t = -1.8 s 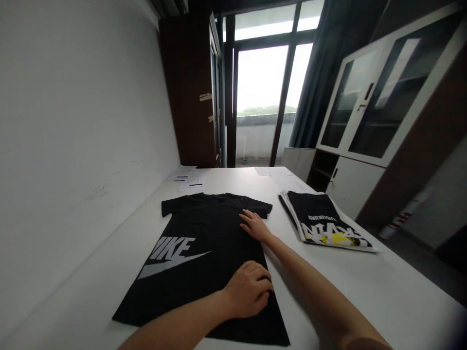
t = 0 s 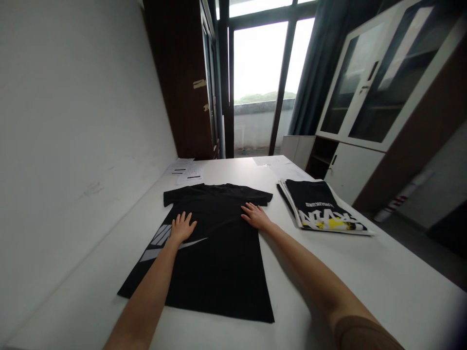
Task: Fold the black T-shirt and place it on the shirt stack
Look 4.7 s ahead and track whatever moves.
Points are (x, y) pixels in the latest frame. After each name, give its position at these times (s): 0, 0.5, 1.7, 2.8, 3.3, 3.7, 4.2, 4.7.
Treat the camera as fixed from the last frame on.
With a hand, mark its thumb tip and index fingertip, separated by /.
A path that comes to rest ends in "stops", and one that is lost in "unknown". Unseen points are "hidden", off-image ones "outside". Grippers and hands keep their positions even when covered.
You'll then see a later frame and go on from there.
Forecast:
left hand: (195, 222)/(190, 214) (189, 220)/(184, 212) (243, 262)/(244, 241) (187, 240)/(185, 227) (194, 240)/(190, 225) (207, 227)/(203, 213) (215, 228)/(211, 215) (216, 225)/(211, 212)

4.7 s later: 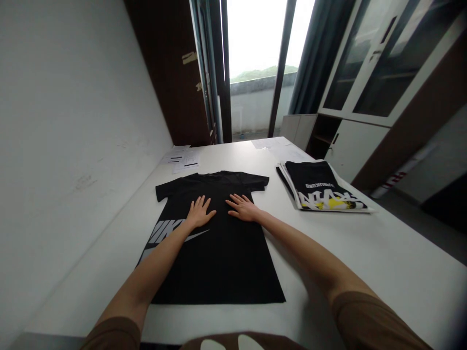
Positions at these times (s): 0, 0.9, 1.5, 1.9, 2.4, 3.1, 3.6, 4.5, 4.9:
left hand: (215, 211)/(210, 199) (199, 194)/(194, 188) (162, 195)/(156, 195) (161, 195)/(159, 192) (209, 185)/(208, 180) (193, 184)/(189, 179) (185, 184)/(180, 179) (236, 223)/(239, 210) (252, 259)/(264, 262)

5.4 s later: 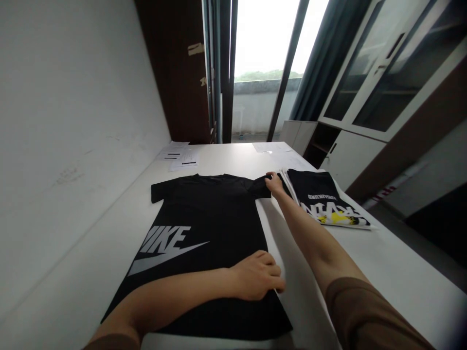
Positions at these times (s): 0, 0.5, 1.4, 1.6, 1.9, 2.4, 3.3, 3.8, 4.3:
black Nike T-shirt: (207, 240) (205, 242) (189, 241) (188, 241) (187, 241) (187, 242) (189, 241) (212, 238) (211, 238)
left hand: (271, 286)/(280, 291) (271, 310)/(282, 314) (228, 313)/(231, 309) (221, 319)/(228, 316) (222, 329)/(231, 328) (226, 339)/(227, 329) (228, 295)/(237, 261) (237, 308)/(248, 276) (234, 293)/(238, 298)
right hand: (267, 179)/(267, 174) (261, 177)/(258, 175) (219, 170)/(216, 168) (209, 171)/(206, 168) (197, 180)/(193, 179) (201, 187)/(199, 185) unknown

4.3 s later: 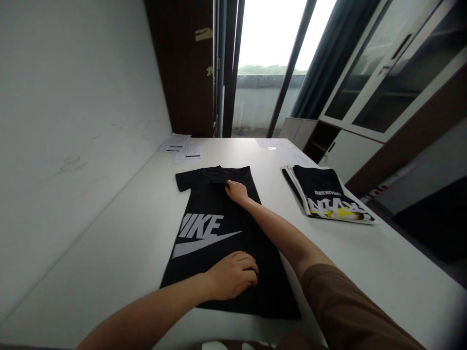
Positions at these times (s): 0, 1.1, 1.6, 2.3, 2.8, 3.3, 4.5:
black Nike T-shirt: (225, 230) (217, 231) (218, 233) (239, 233) (246, 231) stops
left hand: (251, 283)/(254, 287) (174, 262)/(169, 262) (169, 277)/(169, 283) (233, 293)/(246, 280) (266, 291)/(276, 288) (267, 271)/(269, 262) (259, 285)/(266, 259)
right hand: (227, 186)/(227, 185) (180, 184)/(182, 179) (177, 181)/(179, 179) (231, 156)/(231, 155) (251, 173)/(253, 170) (248, 174)/(245, 170) (237, 182)/(233, 177)

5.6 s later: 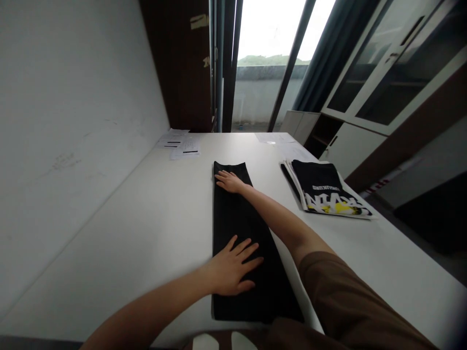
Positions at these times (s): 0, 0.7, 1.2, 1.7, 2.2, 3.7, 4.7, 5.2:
black Nike T-shirt: (242, 229) (242, 229) (242, 229) (242, 229) (242, 229) (230, 222) (237, 245) (233, 237)
right hand: (218, 185)/(215, 177) (211, 174)/(213, 168) (214, 173)/(213, 167) (250, 203)/(245, 192) (259, 231)/(253, 215) (253, 279)/(236, 265) (255, 256)/(247, 249) (240, 209)/(239, 208)

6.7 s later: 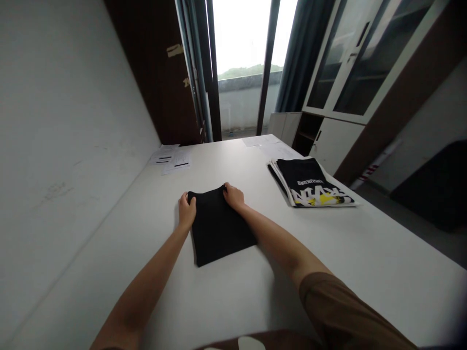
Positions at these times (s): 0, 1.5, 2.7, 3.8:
black Nike T-shirt: (219, 223) (208, 219) stops
left hand: (197, 198)/(191, 191) (204, 214)/(198, 204) (191, 211)/(192, 205) (202, 216)/(203, 206)
right hand: (225, 190)/(225, 185) (213, 225)/(215, 209) (204, 250)/(199, 229) (202, 264)/(191, 258)

